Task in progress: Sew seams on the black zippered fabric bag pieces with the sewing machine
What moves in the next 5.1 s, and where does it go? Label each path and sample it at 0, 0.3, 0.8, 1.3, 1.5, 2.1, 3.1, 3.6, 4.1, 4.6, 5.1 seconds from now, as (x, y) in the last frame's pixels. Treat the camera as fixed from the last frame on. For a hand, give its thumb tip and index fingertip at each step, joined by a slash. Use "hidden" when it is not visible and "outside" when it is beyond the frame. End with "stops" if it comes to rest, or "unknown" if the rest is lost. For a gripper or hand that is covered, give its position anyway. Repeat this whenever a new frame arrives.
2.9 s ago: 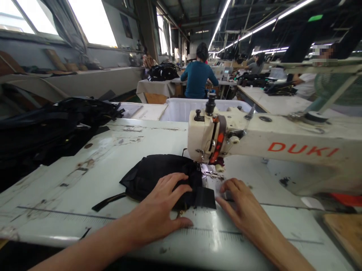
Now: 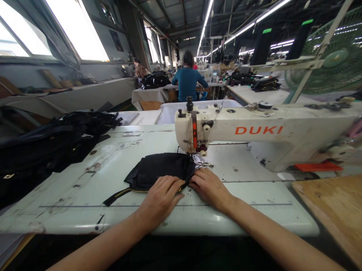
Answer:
left hand: (180, 195)/(185, 185) (182, 193)/(189, 189) (183, 195)/(185, 190) (181, 191)/(182, 189) (181, 192)/(184, 188) (183, 190)/(183, 189) (185, 189)/(182, 187) (185, 191)/(181, 186) (181, 187)/(182, 186) stops
right hand: (190, 184)/(191, 185) (195, 189)/(191, 190) (198, 193)/(193, 192) (200, 191)/(193, 191) (198, 185)/(193, 184) (193, 187)/(192, 188) (197, 182)/(194, 185) (191, 179)/(194, 183) stops

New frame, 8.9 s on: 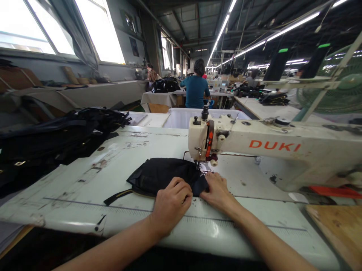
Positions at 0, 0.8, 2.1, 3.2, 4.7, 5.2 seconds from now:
right hand: (202, 189)/(202, 188) (201, 189)/(203, 189) (201, 189)/(201, 190) (204, 185)/(211, 191) (216, 190)/(209, 187) (209, 186)/(210, 183)

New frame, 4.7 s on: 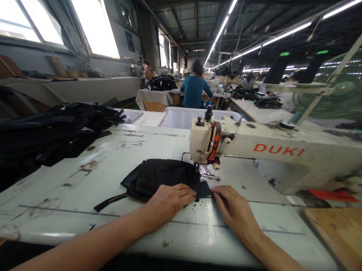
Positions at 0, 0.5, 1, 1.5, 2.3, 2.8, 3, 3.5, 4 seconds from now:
right hand: (218, 195)/(211, 191) (210, 191)/(210, 187) (204, 203)/(195, 198) (210, 201)/(200, 195) (206, 205)/(195, 197) (214, 204)/(198, 196) (214, 204)/(196, 198) (210, 206)/(195, 201) (197, 200)/(195, 204)

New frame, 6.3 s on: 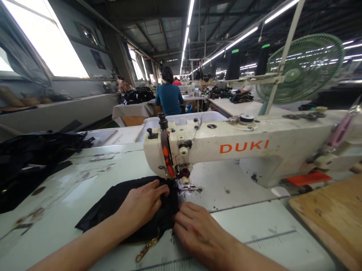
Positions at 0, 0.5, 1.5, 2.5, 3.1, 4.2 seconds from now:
black zippered fabric bag: (135, 208) (131, 210) (129, 210) (130, 200) (132, 200) (129, 195)
left hand: (158, 197)/(167, 197) (165, 205)/(177, 206) (167, 203)/(178, 203) (167, 209)/(175, 209) (167, 210)/(176, 211) (165, 202)/(173, 207)
right hand: (178, 230)/(180, 238) (177, 228)/(179, 237) (173, 221)/(177, 229) (182, 212)/(173, 211) (186, 211)/(176, 209) (183, 205)/(174, 198)

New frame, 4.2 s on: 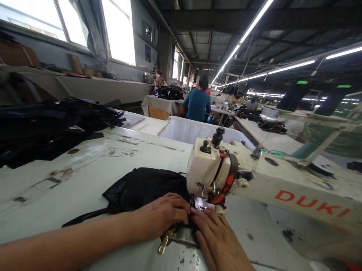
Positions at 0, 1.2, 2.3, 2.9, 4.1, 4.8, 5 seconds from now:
black zippered fabric bag: (149, 193) (152, 190) (154, 184) (155, 183) (153, 183) (156, 179) (155, 179)
left hand: (183, 219)/(190, 229) (183, 215)/(189, 224) (178, 207)/(189, 216) (182, 226)/(189, 210) (178, 218)/(186, 215) (178, 209)/(188, 209) (178, 209)/(187, 209)
right hand: (199, 230)/(191, 218) (208, 233)/(191, 219) stops

